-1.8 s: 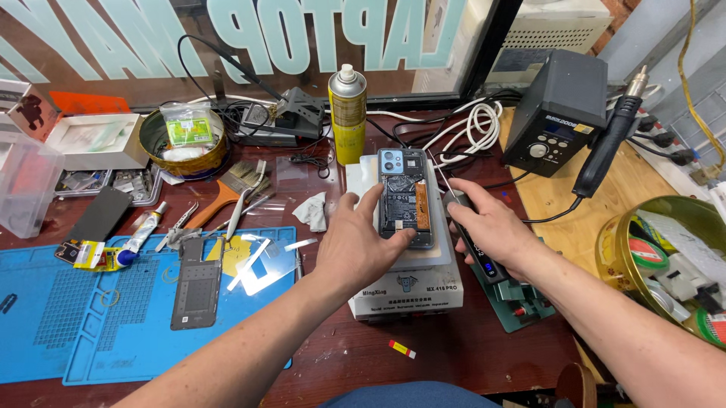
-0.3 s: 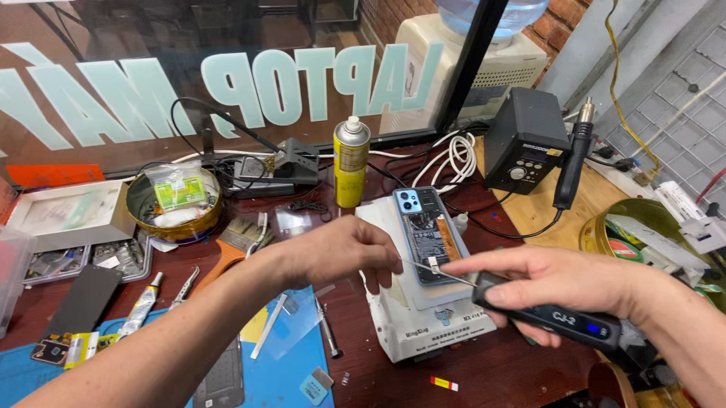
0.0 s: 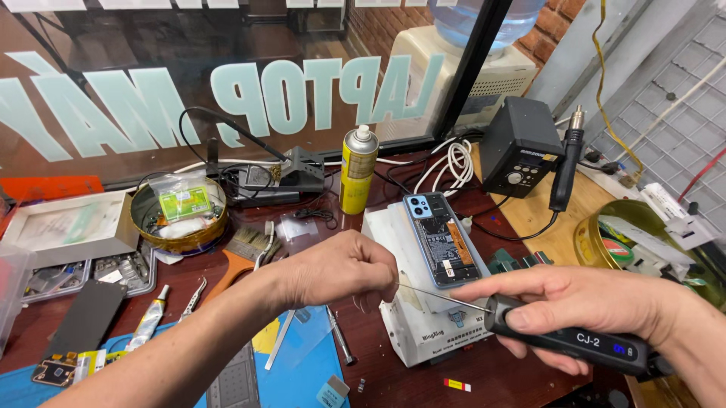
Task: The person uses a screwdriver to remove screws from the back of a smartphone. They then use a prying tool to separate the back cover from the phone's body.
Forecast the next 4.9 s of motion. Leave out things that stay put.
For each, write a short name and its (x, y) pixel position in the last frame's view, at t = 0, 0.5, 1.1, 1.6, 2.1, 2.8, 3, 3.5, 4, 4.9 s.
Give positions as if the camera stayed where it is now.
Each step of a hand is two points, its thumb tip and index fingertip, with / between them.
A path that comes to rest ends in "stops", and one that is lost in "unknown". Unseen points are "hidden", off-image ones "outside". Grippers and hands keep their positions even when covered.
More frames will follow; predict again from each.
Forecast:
black CJ-2 electric rotary tool: (564, 337) (552, 321) (501, 327) (491, 314) (482, 284) (477, 268) (488, 277) (512, 310) (485, 364) (458, 345)
dark phone back cover: (235, 380) (235, 380) (235, 380) (235, 380) (235, 380) (235, 380) (235, 380) (235, 380) (235, 380) (243, 360)
left hand: (388, 280)/(384, 304) (335, 245)/(330, 251) (468, 304)/(467, 254) (457, 289)/(456, 260) (449, 290)/(437, 263) (449, 294)/(433, 266) (449, 295)/(435, 265) (394, 262)/(409, 247) (327, 319)/(336, 312) (259, 371)/(208, 364)
right hand: (514, 318)/(464, 294) (511, 270)/(503, 254) (473, 274)/(472, 255) (464, 261)/(466, 242) (457, 240)/(453, 224) (454, 227)/(447, 213) (460, 234)/(455, 219) (463, 284)/(436, 262) (435, 347)/(401, 316) (410, 333)/(383, 305)

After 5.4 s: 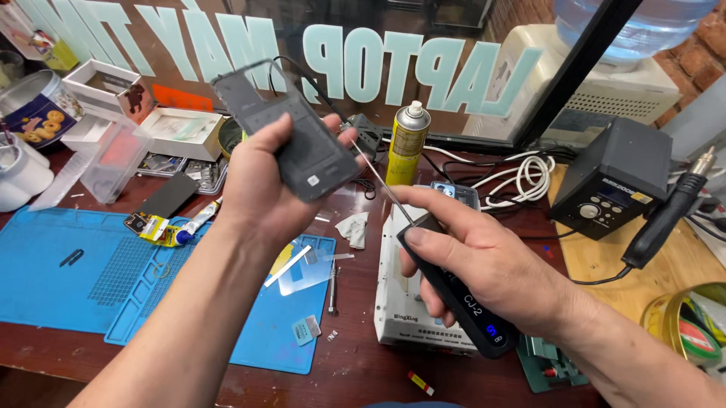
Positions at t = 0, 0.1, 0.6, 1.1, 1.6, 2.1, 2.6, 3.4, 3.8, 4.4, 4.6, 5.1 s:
black CJ-2 electric rotary tool: (456, 289) (465, 290) (473, 293) (449, 285) (460, 278) (474, 281) (474, 284) (460, 293) (459, 292) (497, 277) (472, 207) (525, 165)
dark phone back cover: (286, 130) (297, 108) (305, 47) (271, 24) (277, 45) (291, 59) (299, 64) (306, 62) (302, 61) (340, 84) (366, 101) (380, 158)
left hand: (280, 119)/(315, 115) (274, 86)/(324, 84) (287, 20)/(332, 20) (289, 6)/(325, 4) (280, 17)/(334, 14) (279, 32)/(347, 34) (289, 38)/(354, 42) (302, 35)/(360, 38) (319, 48)/(361, 43) (309, 60)/(373, 71) (352, 90)/(396, 90) (249, 70)/(359, 120)
right hand: (418, 238)/(390, 199) (422, 244)/(385, 187) (423, 248)/(391, 179) (399, 227)/(378, 170) (411, 221)/(393, 160) (425, 225)/(404, 167) (421, 231)/(396, 171) (409, 241)/(385, 182) (410, 235)/(387, 177) (455, 210)/(430, 157) (443, 157)/(454, 118) (476, 151)/(461, 85)

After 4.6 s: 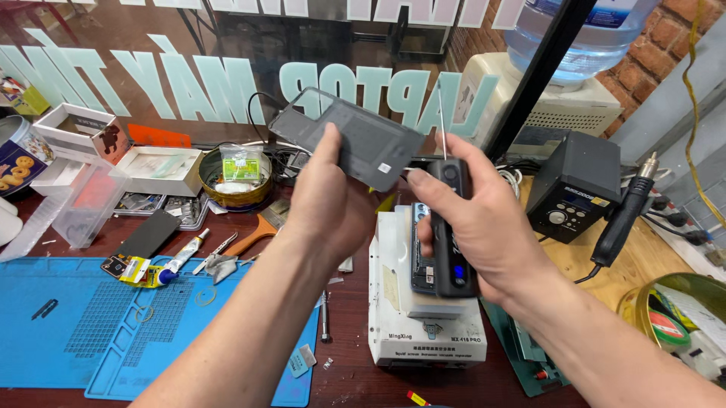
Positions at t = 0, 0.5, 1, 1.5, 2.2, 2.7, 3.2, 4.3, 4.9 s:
black CJ-2 electric rotary tool: (451, 227) (495, 185) (495, 222) (494, 273) (493, 269) (492, 276) (491, 282) (500, 293) (497, 305)
dark phone back cover: (347, 138) (366, 191) (312, 221) (302, 219) (304, 217) (312, 210) (316, 206) (324, 210) (332, 196)
left hand: (332, 126)/(372, 124) (236, 116)/(341, 155) (341, 190)/(375, 192) (327, 189)/(360, 189) (331, 188)/(363, 187) (337, 179)/(365, 181) (345, 172)/(373, 185) (355, 178)/(377, 193) (354, 163)/(376, 166)
right hand: (421, 183)/(428, 146) (450, 176)/(431, 117) (443, 194)/(416, 142) (443, 246)/(406, 198) (442, 244)/(415, 201) (434, 251)/(402, 207) (438, 261)/(403, 212) (440, 274)/(402, 223) (436, 285)/(400, 233)

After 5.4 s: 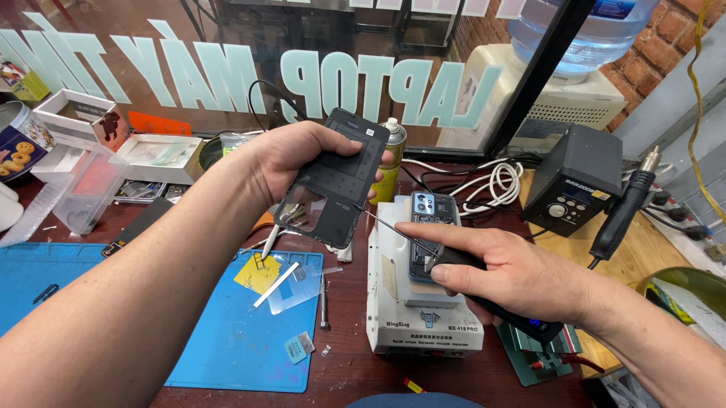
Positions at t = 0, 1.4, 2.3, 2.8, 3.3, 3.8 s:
black CJ-2 electric rotary tool: (496, 295) (493, 295) (494, 300) (498, 304) (486, 296) (434, 298)
dark phone back cover: (335, 179) (362, 164) (364, 164) (365, 160) (338, 169) (292, 284)
left hand: (357, 143)/(380, 148) (355, 179)/(380, 164) (355, 179)/(374, 164) (356, 178)/(376, 155) (330, 182)/(339, 176) (285, 301)/(266, 281)
right hand: (438, 277)/(397, 224) (440, 275)/(405, 220) (443, 282)/(404, 224) (441, 273)/(406, 226) (435, 267)/(404, 217) (374, 271)/(362, 246)

